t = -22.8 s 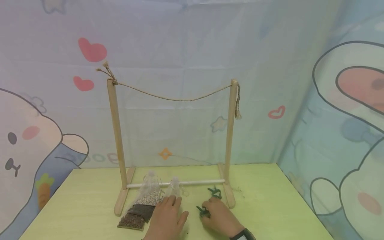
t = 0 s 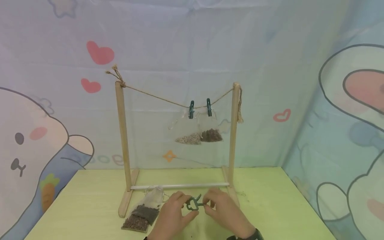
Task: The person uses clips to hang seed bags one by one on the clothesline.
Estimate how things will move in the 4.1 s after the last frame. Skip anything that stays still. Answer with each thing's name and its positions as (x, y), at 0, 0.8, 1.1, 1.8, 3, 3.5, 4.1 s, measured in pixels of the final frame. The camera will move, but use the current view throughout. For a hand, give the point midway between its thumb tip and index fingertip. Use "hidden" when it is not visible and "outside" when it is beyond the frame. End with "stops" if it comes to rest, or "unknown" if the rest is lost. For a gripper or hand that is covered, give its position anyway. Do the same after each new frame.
green plastic clip: (194, 203) (197, 199) (203, 195) (203, 196) (201, 194) (195, 169) (186, 122)
mesh bag of black seeds: (148, 208) (148, 208) (148, 208) (153, 210) (150, 208) (153, 186) (162, 156)
left hand: (201, 199) (202, 196) (187, 187) (165, 186) (166, 188) (171, 170) (174, 136)
right hand: (208, 199) (206, 188) (209, 185) (209, 187) (209, 185) (205, 165) (196, 122)

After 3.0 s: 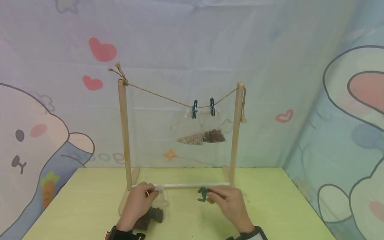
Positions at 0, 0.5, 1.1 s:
green plastic clip: (203, 194) (198, 169) (190, 122)
mesh bag of black seeds: (156, 209) (165, 188) (171, 155)
left hand: (167, 187) (173, 170) (176, 135)
right hand: (210, 186) (207, 165) (199, 122)

